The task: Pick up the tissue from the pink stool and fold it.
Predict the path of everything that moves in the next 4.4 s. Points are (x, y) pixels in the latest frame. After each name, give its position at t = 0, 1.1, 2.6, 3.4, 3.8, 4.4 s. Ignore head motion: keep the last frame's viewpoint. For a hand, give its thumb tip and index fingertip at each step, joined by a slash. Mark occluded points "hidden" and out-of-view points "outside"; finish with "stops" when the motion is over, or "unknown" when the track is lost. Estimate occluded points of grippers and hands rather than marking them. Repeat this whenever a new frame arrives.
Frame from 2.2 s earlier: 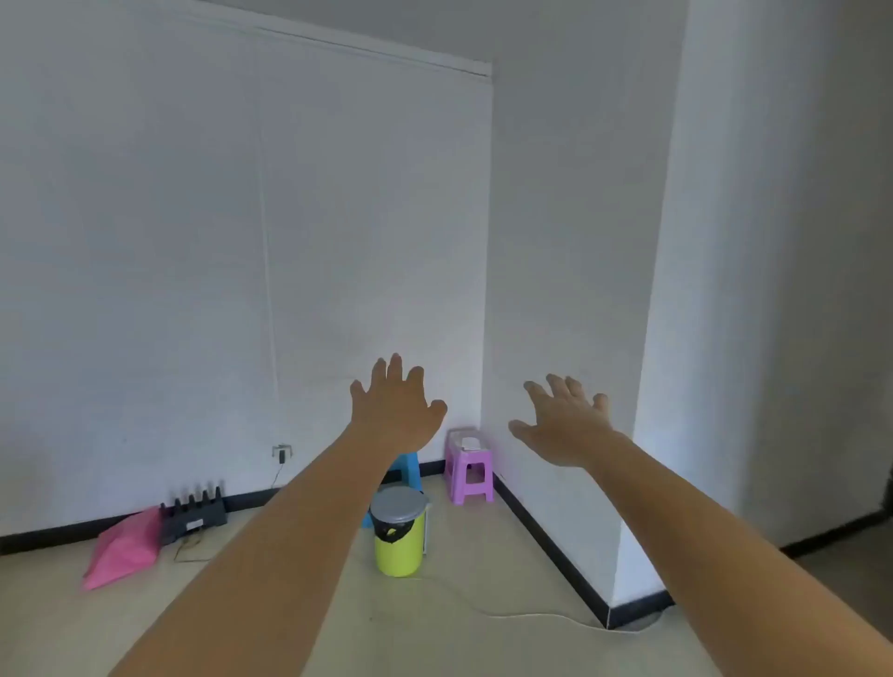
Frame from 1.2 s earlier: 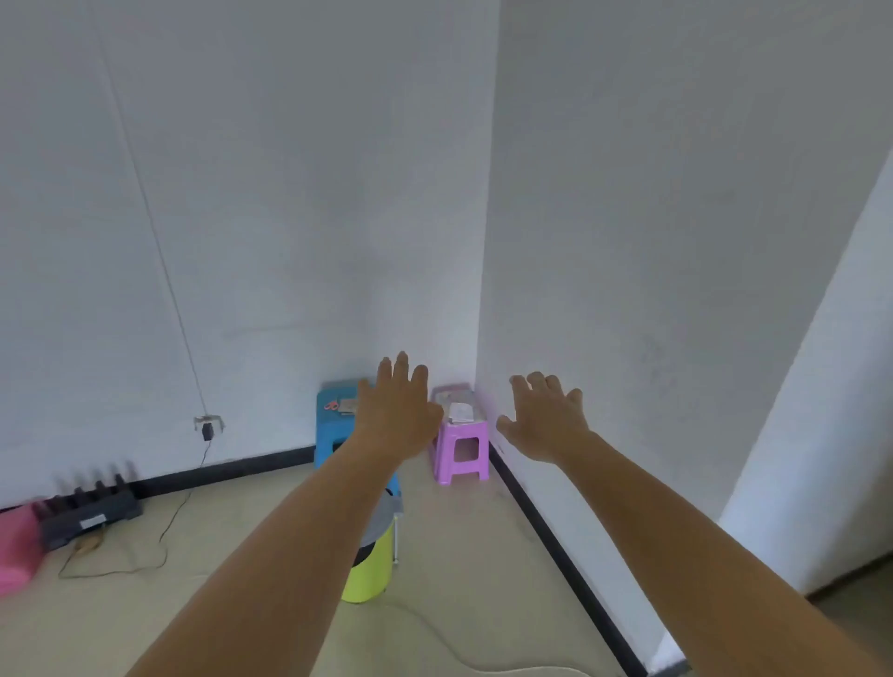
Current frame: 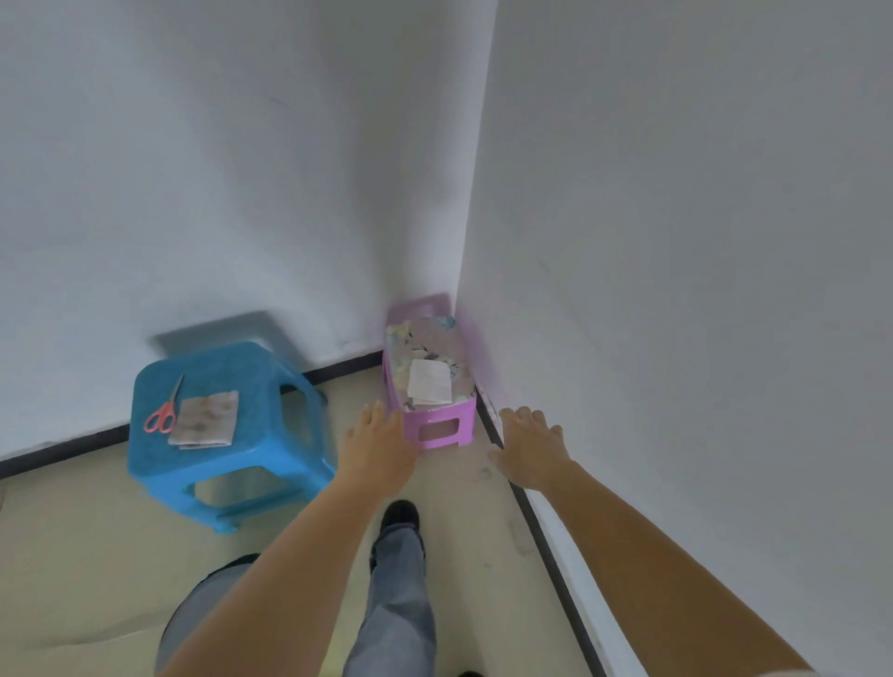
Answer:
white tissue: (430, 381) (431, 380) outside hidden hidden hidden
left hand: (409, 435)/(400, 410) (424, 405)/(428, 388) unknown
right hand: (494, 440)/(502, 415) (438, 394)/(441, 393) outside unknown

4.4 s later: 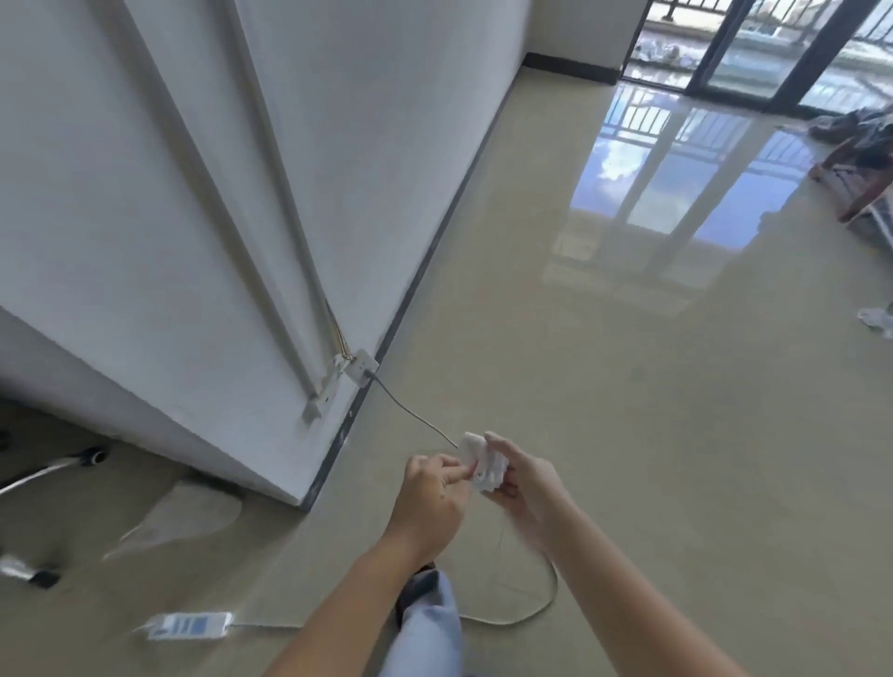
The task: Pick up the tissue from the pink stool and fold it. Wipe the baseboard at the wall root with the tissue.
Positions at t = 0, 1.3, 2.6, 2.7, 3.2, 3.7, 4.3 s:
white tissue: (483, 461) (342, 487) (312, 491) (320, 475) (307, 514) (343, 461) (342, 442)
left hand: (469, 473)/(481, 461) (308, 480)/(308, 496) (304, 472)/(300, 473) (304, 473)/(298, 474) (306, 471)/(307, 475) (321, 498)/(304, 499) (303, 482)/(312, 458)
right hand: (480, 444)/(473, 462) (341, 487)/(344, 487) (318, 486)/(311, 492) (327, 473)/(320, 477) (313, 509)/(305, 515) (346, 458)/(341, 459) (345, 439)/(341, 439)

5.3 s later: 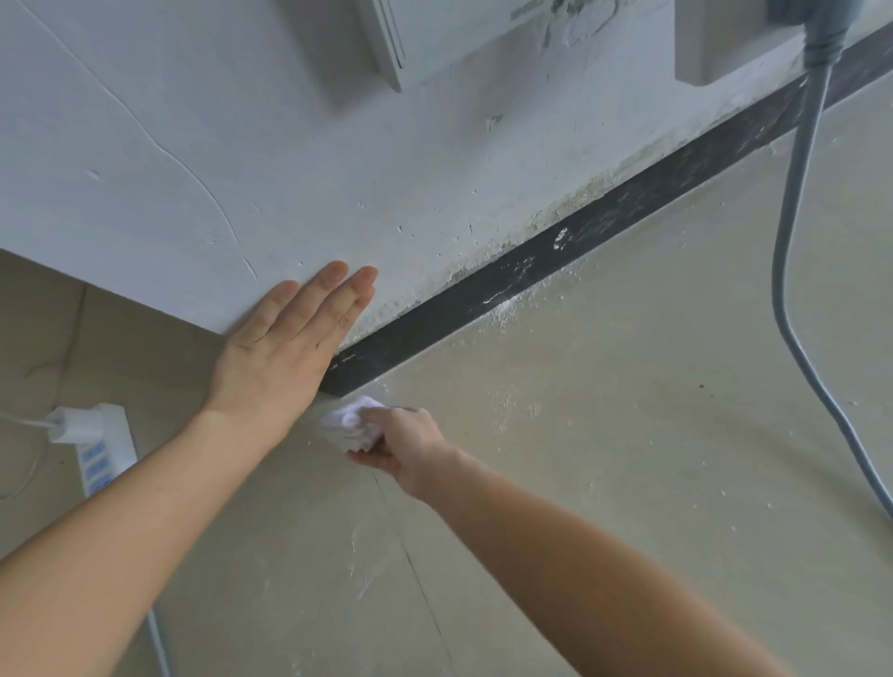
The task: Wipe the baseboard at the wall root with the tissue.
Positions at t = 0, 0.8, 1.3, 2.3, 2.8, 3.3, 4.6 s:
white tissue: (352, 424) (364, 405) (536, 286) (564, 298) (619, 236) (592, 236) (521, 285)
right hand: (353, 428)/(355, 423) (370, 404)/(362, 399) (540, 292)/(532, 287) (564, 304)/(566, 295) (619, 239)/(613, 229) (601, 242)/(590, 229) (538, 270)/(528, 264)

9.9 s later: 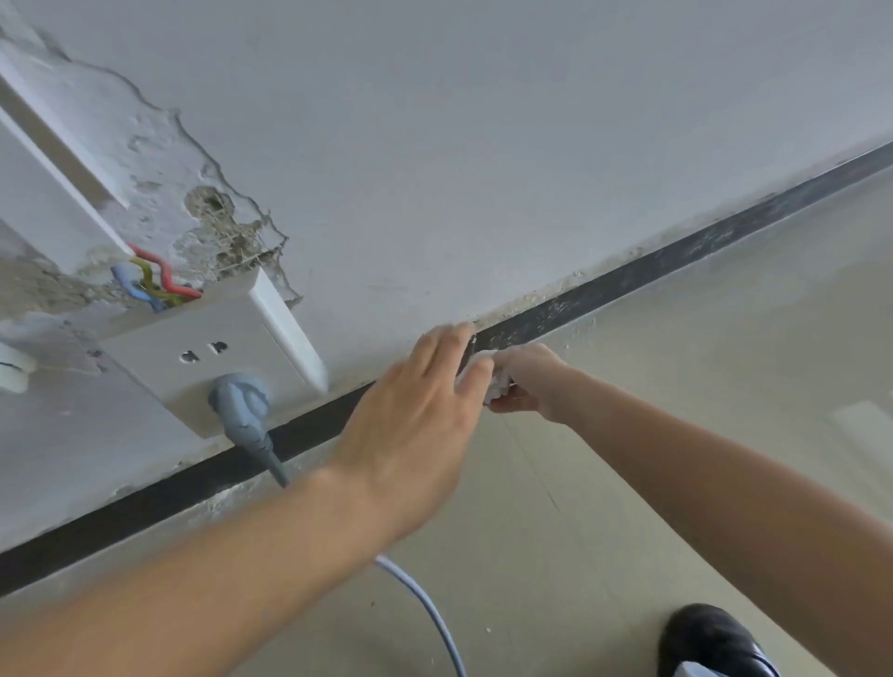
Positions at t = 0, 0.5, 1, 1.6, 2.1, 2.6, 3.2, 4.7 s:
white tissue: (495, 378) (417, 398) (496, 383) (537, 354) (549, 338) (514, 339) (551, 310) (542, 336)
left hand: (435, 413)/(473, 359) (403, 278)/(462, 215) (388, 286)/(463, 216) (399, 292)/(460, 212) (397, 301)/(456, 210) (398, 302)/(459, 212) (384, 290)/(461, 214) (563, 239)/(594, 167)
right hand: (491, 373)/(484, 373) (426, 404)/(411, 398) (503, 380)/(497, 380) (545, 353)/(532, 351) (556, 337)/(550, 332) (527, 333)/(514, 332) (558, 308)/(546, 304) (551, 331)/(551, 326)

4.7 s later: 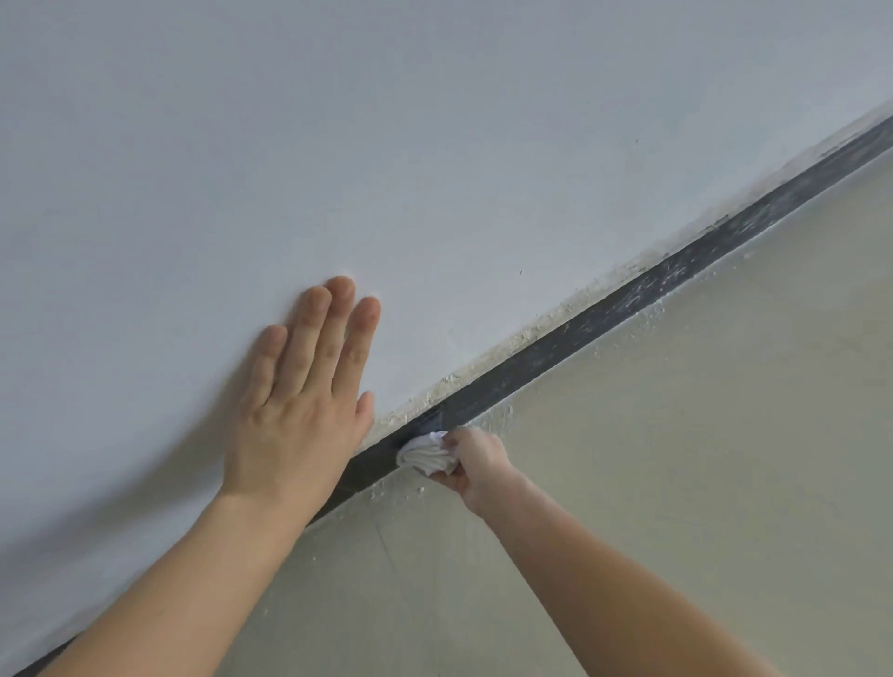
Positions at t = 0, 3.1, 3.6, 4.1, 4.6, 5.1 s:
white tissue: (427, 454) (574, 392) (561, 379) (549, 366) (613, 346) (692, 282)
left hand: (368, 377)/(361, 297) (501, 330)/(566, 256) (525, 303)/(587, 240) (522, 302)/(581, 234) stops
right hand: (439, 445)/(437, 438) (581, 384)/(584, 379) unknown

